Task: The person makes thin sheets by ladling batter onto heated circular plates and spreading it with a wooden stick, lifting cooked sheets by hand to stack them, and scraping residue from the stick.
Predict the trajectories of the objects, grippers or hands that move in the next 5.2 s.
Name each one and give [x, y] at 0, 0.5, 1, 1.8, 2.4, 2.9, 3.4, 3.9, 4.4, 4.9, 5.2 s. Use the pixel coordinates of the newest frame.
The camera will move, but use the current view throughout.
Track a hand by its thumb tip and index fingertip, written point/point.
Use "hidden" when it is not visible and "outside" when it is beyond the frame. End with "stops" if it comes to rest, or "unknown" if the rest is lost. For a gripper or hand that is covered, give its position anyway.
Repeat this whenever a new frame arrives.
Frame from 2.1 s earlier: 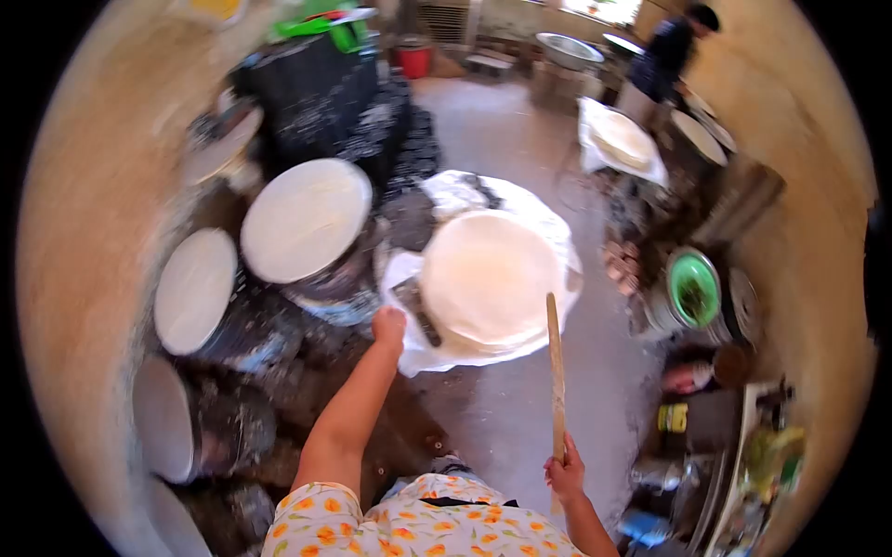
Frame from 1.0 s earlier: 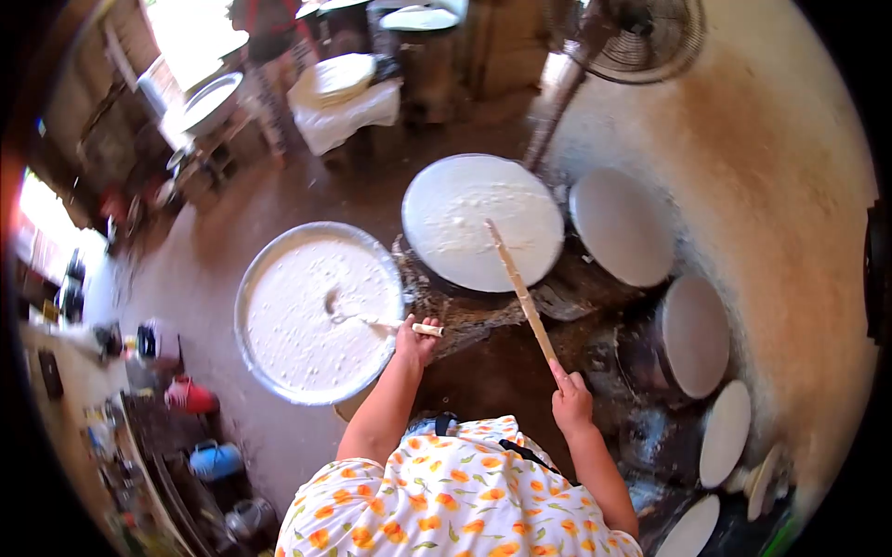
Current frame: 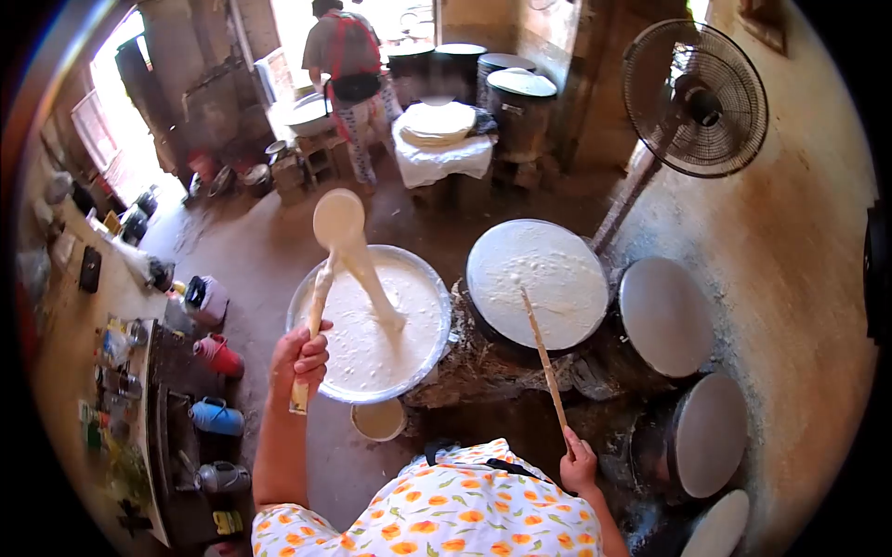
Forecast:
flat wooden spreading stick: [546, 365] [532, 360] [527, 351] [677, 378] [704, 502] [707, 494] [720, 477] [724, 473] [714, 441] [707, 436] [721, 427]
metal ladle with wooden handle: [321, 292] [326, 351] [351, 332] [759, 352] [773, 456] [814, 415] [819, 393] [801, 382] [798, 369] [808, 361] [801, 371]
left hand: [303, 328]/[326, 326] [324, 367]/[335, 369] [346, 356]/[356, 361] [652, 365]/[647, 371] [712, 460]/[710, 462] [755, 407]/[769, 402] [762, 399]/[761, 405] [733, 399]/[731, 402] [731, 387]/[730, 392] [743, 368]/[744, 375] [735, 376]/[735, 380]
right hand: [570, 455]/[566, 430] [566, 447]/[560, 423] [563, 442]/[556, 418] [644, 474]/[663, 451] [651, 550]/[672, 538] [645, 540]/[670, 528] [678, 512]/[695, 501] [678, 507]/[696, 497] [688, 488]/[703, 469] [685, 500]/[697, 481] [707, 479]/[719, 460]

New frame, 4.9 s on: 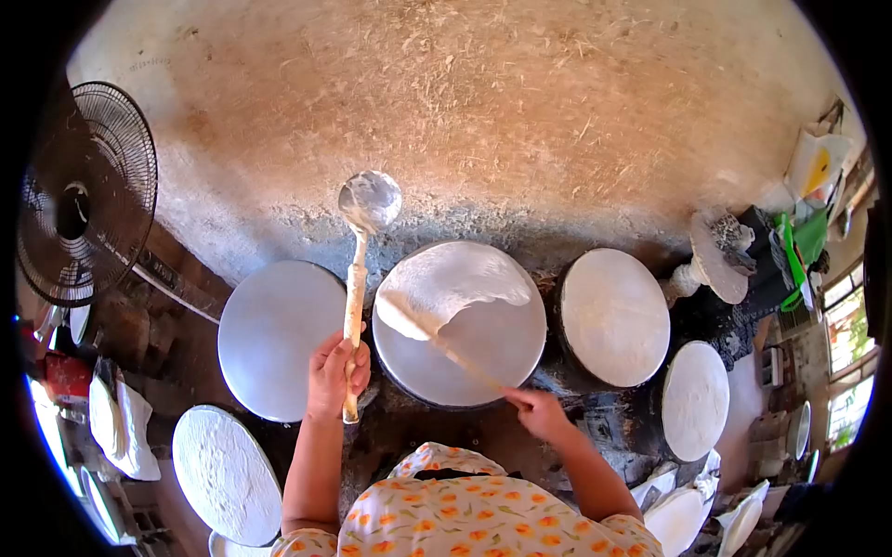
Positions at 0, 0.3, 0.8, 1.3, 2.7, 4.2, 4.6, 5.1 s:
flat wooden spreading stick: [449, 351] [448, 326] [455, 346] [472, 367] [499, 406] [521, 366] [516, 303] [534, 344]
metal ladle with wooden handle: [357, 283] [352, 305] [357, 336] [359, 357] [336, 435] [379, 401] [383, 408] [407, 398]
left hand: [346, 339]/[363, 329] [351, 359]/[366, 346] [364, 389]/[373, 373] [372, 410]/[381, 392] [341, 482]/[352, 469] [381, 458]/[394, 441] [389, 466]/[399, 448] [406, 456]/[417, 438]
right hand: [522, 409]/[505, 386] [512, 365]/[495, 341] [541, 374]/[517, 361] [567, 376]/[541, 370] [542, 474]/[528, 457] [568, 431]/[555, 417] [564, 371]/[554, 352] [560, 403]/[552, 378]

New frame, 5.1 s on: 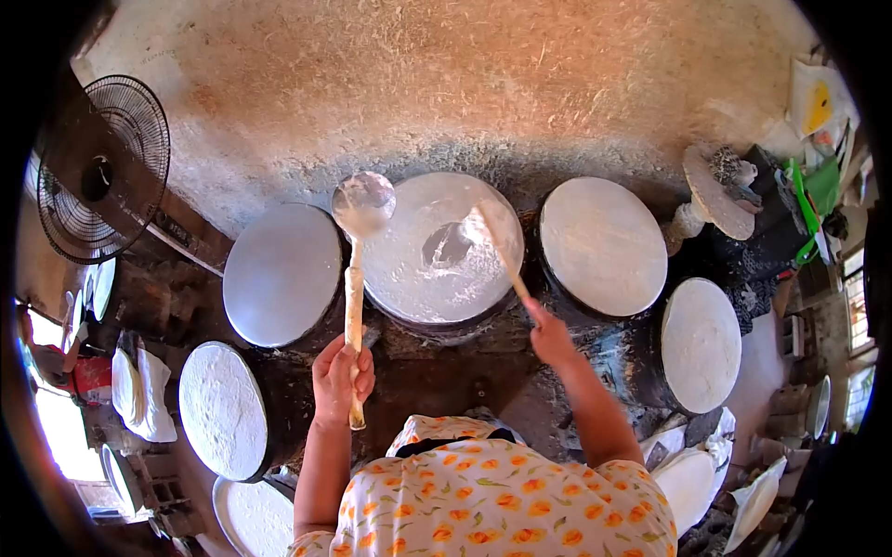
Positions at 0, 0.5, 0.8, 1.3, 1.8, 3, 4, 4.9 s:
flat wooden spreading stick: [507, 262] [443, 290] [484, 252] [467, 307] [464, 267] [422, 285] [255, 435] [225, 441]
metal ladle with wooden handle: [354, 285] [371, 295] [371, 294] [391, 322] [339, 346] [217, 439] [275, 534] hidden
left hand: [350, 343]/[366, 330] [364, 344]/[373, 356] [366, 335]/[374, 350] [390, 353]/[395, 362] [319, 389]/[340, 386] [234, 487]/[245, 468] [278, 536]/[279, 537] unknown
right hand: [540, 326]/[528, 297] [499, 354]/[483, 326] [521, 313]/[509, 282] [508, 383]/[496, 353] [502, 359]/[493, 326] [483, 356]/[462, 324] [332, 475]/[301, 462] [297, 453]/[268, 451]

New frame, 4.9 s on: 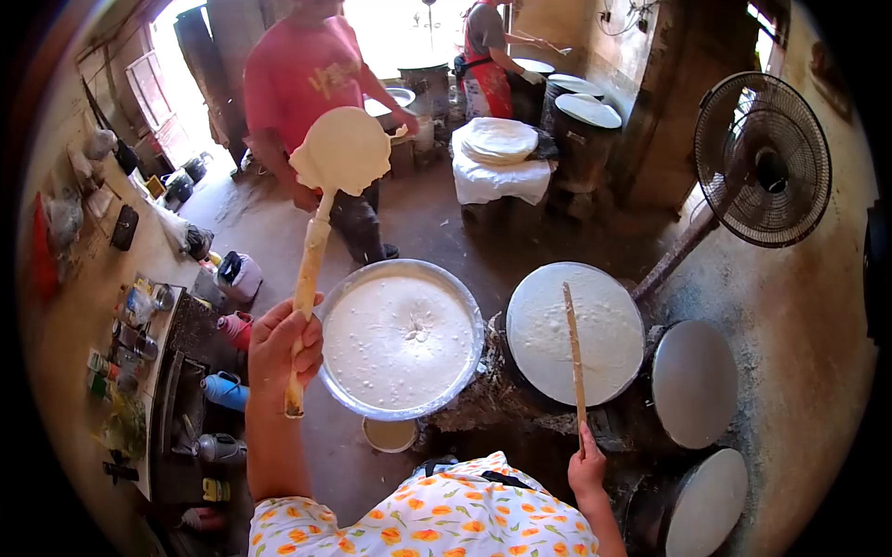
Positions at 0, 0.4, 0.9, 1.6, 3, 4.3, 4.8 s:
flat wooden spreading stick: [577, 359] [552, 351] [552, 344] [716, 436] [727, 404] [689, 373] [688, 391]
metal ladle with wooden handle: [315, 244] [371, 345] [465, 322] [729, 398] [722, 350] [705, 319] [702, 318]
left hand: [297, 313]/[318, 303] [351, 374]/[367, 376] [445, 359]/[454, 356] [704, 419]/[700, 425] [699, 366]/[696, 370] [681, 337]/[684, 344] [680, 341]/[684, 345]
right hand: [582, 451]/[585, 423] [571, 446]/[569, 418] [575, 445]/[574, 420] [661, 505]/[688, 484] [687, 453]/[705, 437] [673, 448]/[681, 423] [686, 460]/[691, 436]

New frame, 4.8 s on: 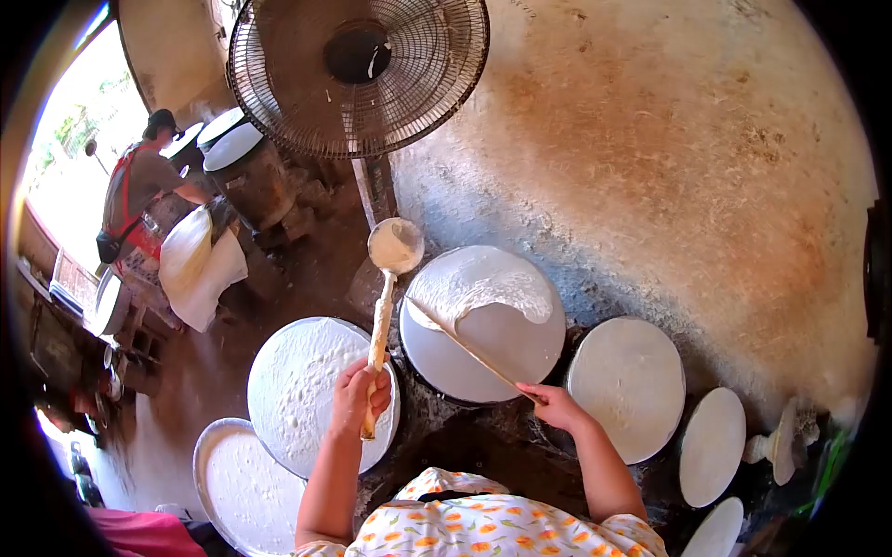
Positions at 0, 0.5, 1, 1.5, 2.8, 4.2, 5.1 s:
flat wooden spreading stick: [471, 351] [477, 344] [485, 323] [507, 330] [496, 418] [546, 332] [509, 360]
metal ladle with wooden handle: [383, 312] [384, 323] [396, 339] [407, 364] [337, 418] [400, 400] [410, 404]
left hand: [373, 367]/[388, 359] [380, 375]/[393, 366] [394, 393]/[405, 383] [404, 416]/[415, 404] [328, 465]/[345, 460] [376, 455]/[396, 450] [383, 456]/[405, 453]
right hand: [537, 409]/[518, 385] [553, 396]/[532, 375] [548, 379]/[528, 359] [548, 391]/[536, 366] [515, 498]/[507, 477] [554, 406]/[553, 383] [531, 434]/[529, 407]

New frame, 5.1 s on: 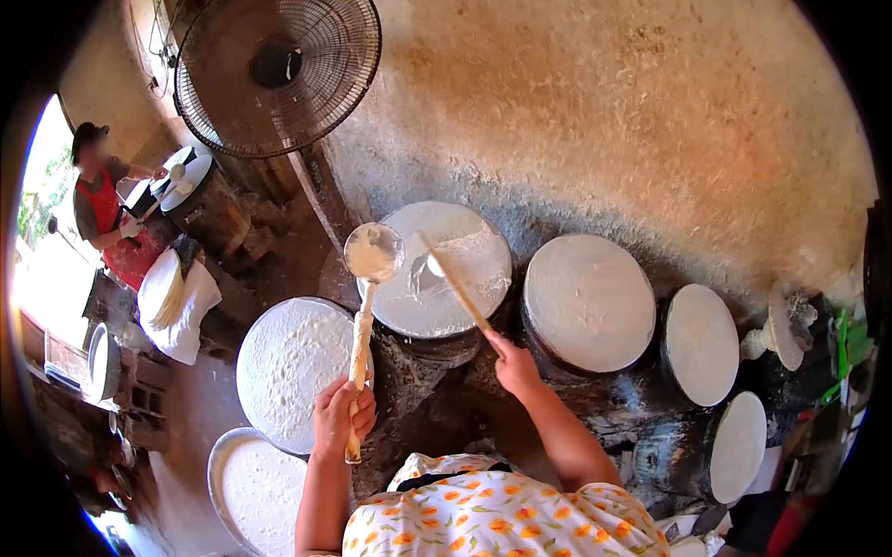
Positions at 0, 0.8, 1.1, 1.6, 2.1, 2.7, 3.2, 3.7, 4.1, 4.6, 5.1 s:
flat wooden spreading stick: [459, 288] [441, 293] [500, 289] [449, 335] [463, 282] [453, 348] [474, 370] [577, 380] [616, 421] [717, 497] [692, 494]
metal ladle with wooden handle: [364, 326] [362, 326] [372, 319] [389, 341] [367, 363] [182, 417] [307, 517] hidden hidden hidden [333, 524]
left hand: [350, 381]/[370, 377] [358, 369]/[367, 380] [370, 357]/[376, 367] [394, 370]/[399, 379] [348, 409]/[375, 405] [203, 465]/[217, 446] [301, 499]/[309, 494] [389, 456]/[395, 459] [411, 446]/[413, 451] [427, 458]/[424, 462] [453, 477]/[456, 476]
right hand: [502, 357]/[490, 328] [503, 354]/[482, 332] [533, 365]/[524, 338] [495, 400]/[480, 375] [513, 380]/[502, 351] [488, 421]/[478, 395] [522, 440]/[511, 415] [580, 460]/[590, 435] [587, 502]/[603, 479] [665, 541]/[688, 526] [654, 545]/[673, 525]

